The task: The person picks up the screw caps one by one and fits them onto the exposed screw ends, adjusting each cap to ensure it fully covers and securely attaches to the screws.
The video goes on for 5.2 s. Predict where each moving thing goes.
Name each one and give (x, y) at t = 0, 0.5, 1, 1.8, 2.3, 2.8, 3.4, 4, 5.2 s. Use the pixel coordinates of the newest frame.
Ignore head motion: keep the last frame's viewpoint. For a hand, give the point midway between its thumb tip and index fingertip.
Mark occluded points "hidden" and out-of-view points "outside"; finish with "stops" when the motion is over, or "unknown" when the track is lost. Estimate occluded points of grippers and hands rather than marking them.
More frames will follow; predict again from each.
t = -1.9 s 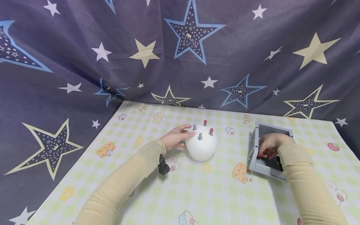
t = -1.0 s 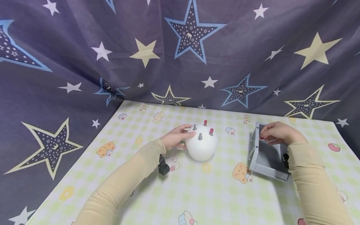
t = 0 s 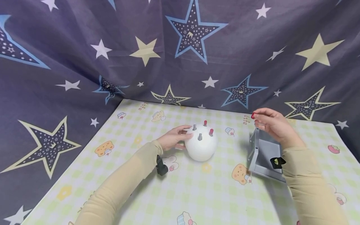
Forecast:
small red screw cap: (253, 116) (236, 116) (214, 117) (196, 121) (195, 122) (195, 124) stops
right hand: (249, 114) (231, 116) (209, 116) (191, 121) (190, 122) (190, 125) (190, 126) (191, 124) (228, 118)

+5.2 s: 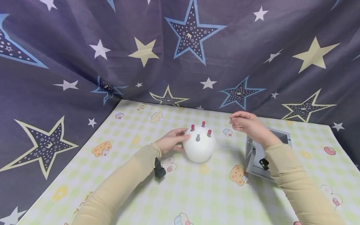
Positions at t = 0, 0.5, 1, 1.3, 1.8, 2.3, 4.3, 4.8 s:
right hand: (226, 119) (247, 117) (254, 121) (252, 128) (250, 143) (249, 160) (251, 168) (250, 169)

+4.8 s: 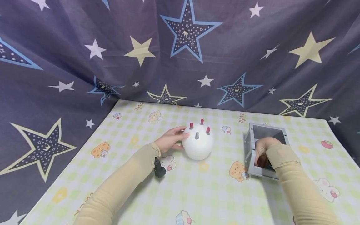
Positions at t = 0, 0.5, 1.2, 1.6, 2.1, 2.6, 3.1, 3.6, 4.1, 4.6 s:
small red screw cap: hidden hidden hidden (260, 133) (254, 120) (246, 115) (235, 118) (223, 120) (208, 127) (199, 131)
right hand: (250, 165) (250, 164) (252, 147) (251, 134) (249, 120) (241, 114) (231, 116) (219, 121) (203, 128) (194, 131)

